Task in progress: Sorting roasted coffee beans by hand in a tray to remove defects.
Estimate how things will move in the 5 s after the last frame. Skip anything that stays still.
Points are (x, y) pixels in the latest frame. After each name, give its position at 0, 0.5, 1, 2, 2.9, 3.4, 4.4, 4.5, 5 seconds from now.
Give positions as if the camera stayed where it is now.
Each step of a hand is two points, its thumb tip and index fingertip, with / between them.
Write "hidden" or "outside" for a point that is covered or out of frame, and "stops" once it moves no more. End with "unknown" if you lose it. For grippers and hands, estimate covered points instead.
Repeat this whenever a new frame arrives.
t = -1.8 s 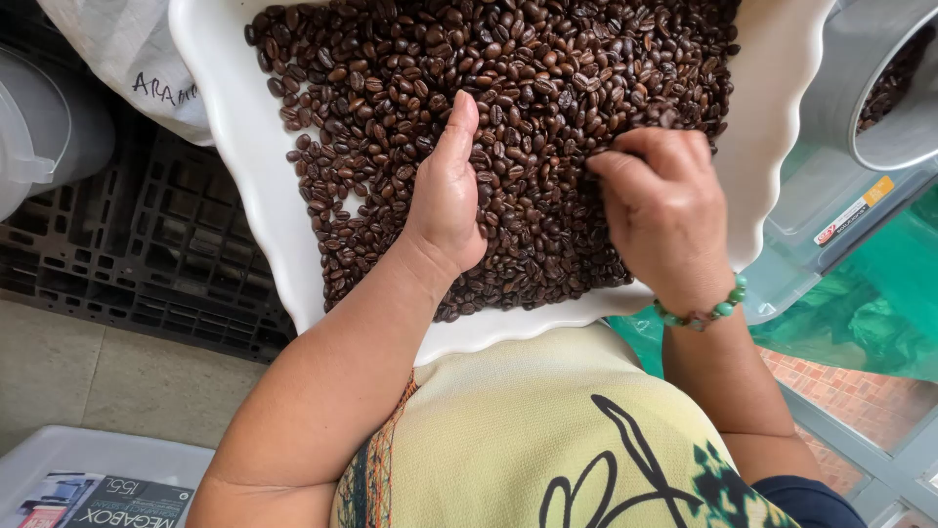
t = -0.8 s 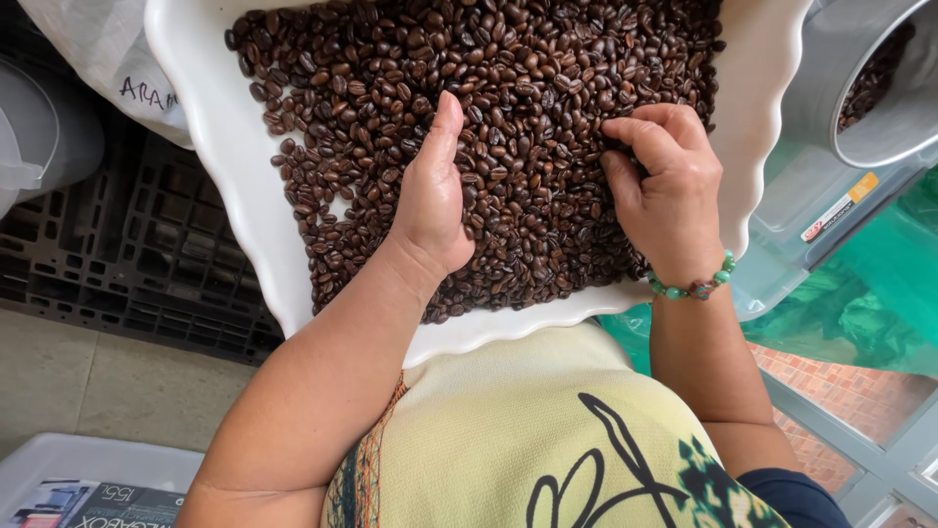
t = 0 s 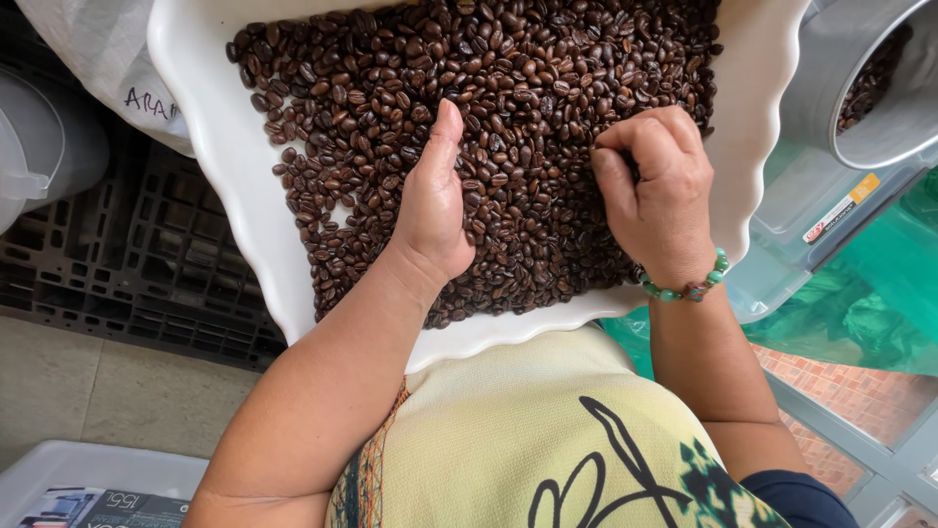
left hand: (447, 110)/(472, 112) (456, 103)/(468, 99) (449, 107)/(477, 106) (446, 105)/(475, 110) (447, 102)/(493, 98) (449, 99)/(511, 100) (448, 100)/(495, 97) (447, 98)/(474, 104) (450, 104)/(474, 108)
right hand: (609, 146)/(605, 150) (626, 135)/(629, 137) (591, 128)/(596, 109) (783, 102)/(786, 103) (593, 110)/(598, 44) (577, 191)/(527, 179) (656, 79)/(656, 39) (652, 79)/(653, 37) (632, 87)/(625, 48)

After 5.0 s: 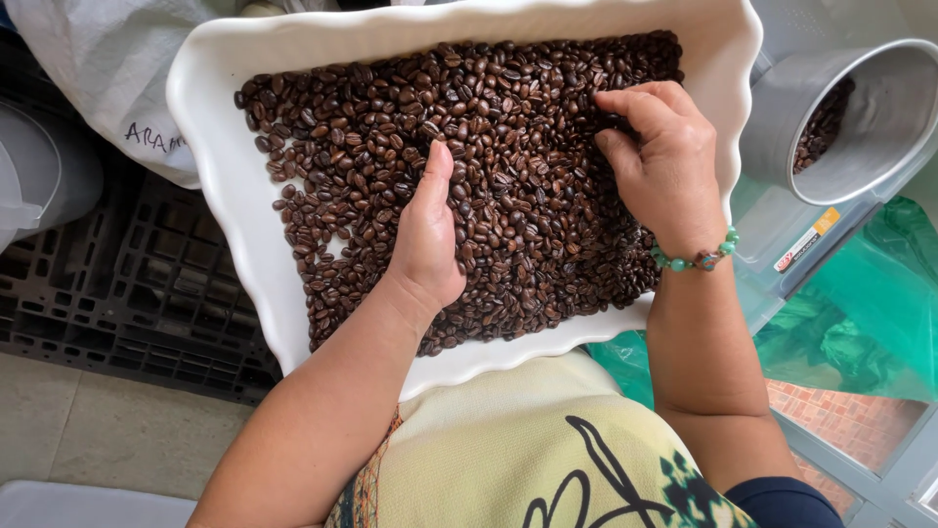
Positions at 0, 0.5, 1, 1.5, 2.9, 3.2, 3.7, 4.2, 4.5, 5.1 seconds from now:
left hand: (441, 146)/(463, 147) (442, 144)/(482, 142) (441, 149)/(461, 154) (442, 154)/(450, 146) (446, 159)/(449, 149) (439, 146)/(467, 148) (437, 142)/(487, 141) (445, 134)/(469, 135) (442, 135)/(447, 135) (454, 139)/(455, 122)
right hand: (607, 130)/(600, 96) (536, 129)/(536, 115) (614, 114)/(607, 120) (604, 143)/(595, 143) (587, 173)/(577, 159) (489, 112)/(466, 83) (501, 156)/(489, 143) (525, 272)/(500, 208) (531, 267)/(505, 189) (543, 229)/(531, 163)

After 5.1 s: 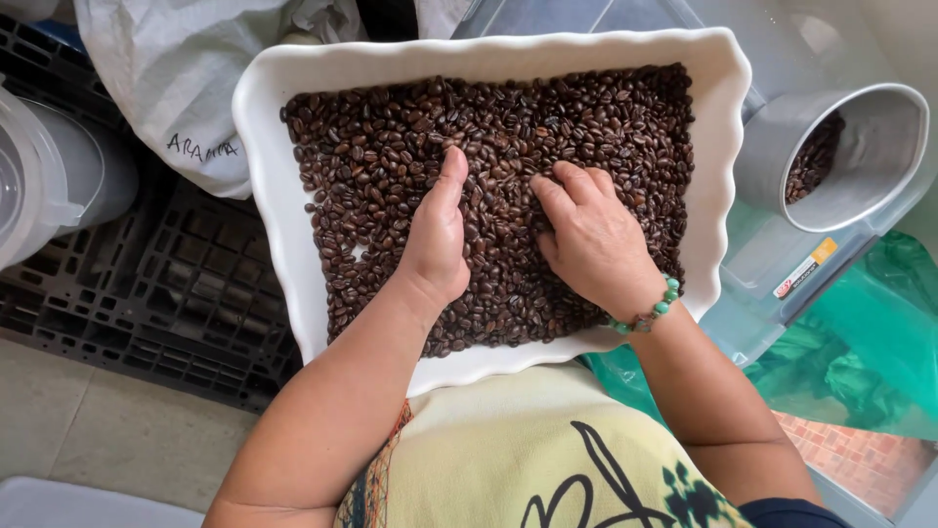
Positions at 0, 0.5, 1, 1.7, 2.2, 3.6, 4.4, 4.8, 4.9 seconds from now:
left hand: (470, 149)/(471, 137) (508, 181)/(515, 144) (544, 216)/(543, 171) (492, 182)/(494, 127) (493, 198)/(500, 150) (384, 154)/(383, 117) (387, 144)/(409, 110) stops
right hand: (548, 240)/(539, 179) (552, 234)/(551, 204) (582, 257)/(569, 242) (527, 345)/(530, 318) (550, 270)/(537, 233) (466, 116)/(444, 98) (454, 123)/(438, 110) (515, 123)/(507, 143) (544, 128)/(530, 146)

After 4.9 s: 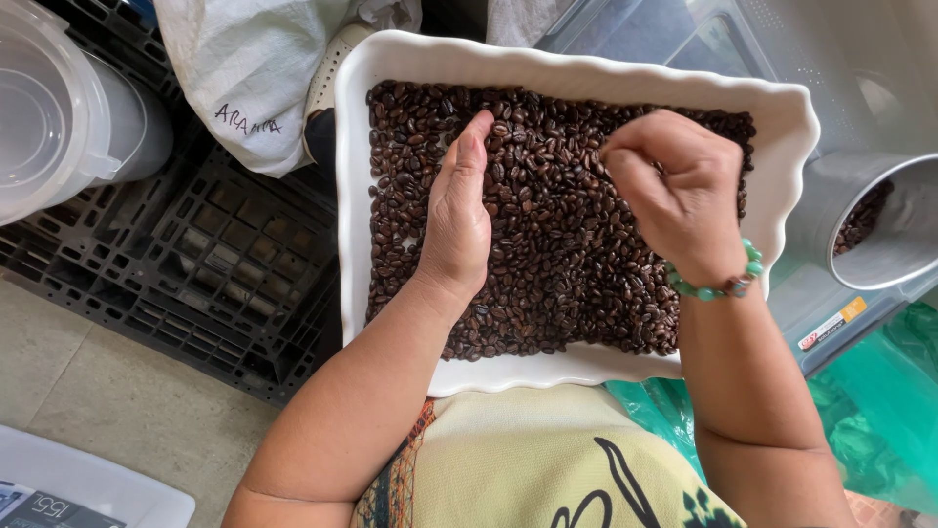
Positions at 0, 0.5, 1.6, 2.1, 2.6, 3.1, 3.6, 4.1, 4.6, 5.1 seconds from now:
left hand: (466, 140)/(488, 114) (475, 139)/(495, 112) (472, 140)/(493, 119) (470, 142)/(496, 125) (496, 159)/(486, 101) (476, 136)/(476, 107) (485, 139)/(500, 119) (513, 152)/(517, 117) (526, 176)/(525, 129) (446, 169)/(434, 129)
right hand: (621, 147)/(604, 163) (682, 193)/(668, 187) unknown

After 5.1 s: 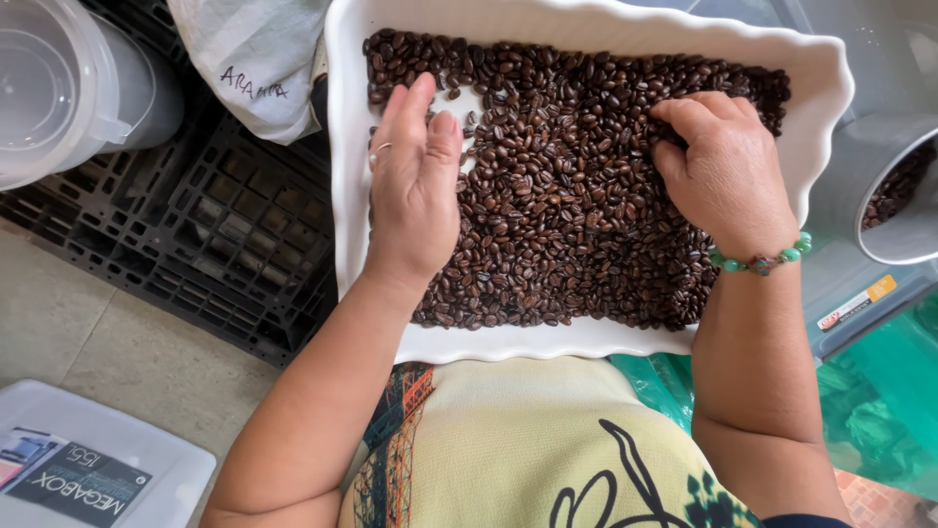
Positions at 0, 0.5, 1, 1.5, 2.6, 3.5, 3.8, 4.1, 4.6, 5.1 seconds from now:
pile of roasted coffee beans: (564, 185) (572, 189) (572, 187) (581, 186) (592, 185) stops
left hand: (441, 120)/(433, 81) (592, 125)/(597, 117) (563, 130)/(565, 87) (440, 103)/(457, 82) (462, 94)/(471, 60) (468, 104)/(478, 80) (469, 109)/(479, 84) (468, 110)/(480, 86) (476, 122)/(481, 97) (475, 127)/(480, 101)
right hand: (668, 146)/(656, 112) (665, 146)/(656, 108) (672, 146)/(657, 108) (670, 143)/(658, 106) (469, 262)/(433, 235) (625, 154)/(637, 95) (618, 162)/(632, 106) (620, 171)/(636, 114) (522, 210)/(520, 137) (651, 238)/(675, 173)

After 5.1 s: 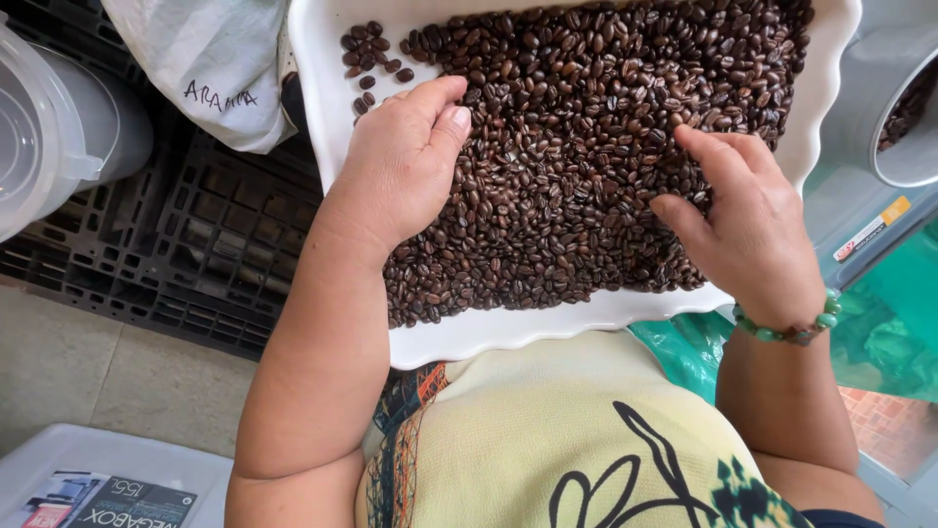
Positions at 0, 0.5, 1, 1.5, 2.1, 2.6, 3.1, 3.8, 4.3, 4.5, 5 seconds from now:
right hand: (660, 202)/(678, 130) (633, 207)/(654, 125) (586, 169)/(578, 131) (580, 148)/(557, 107) (526, 223)/(492, 203) (622, 185)/(610, 174) (626, 190)/(611, 159) (555, 194)/(538, 157) (493, 220)/(462, 195) (581, 195)/(557, 174) (658, 183)/(664, 121)

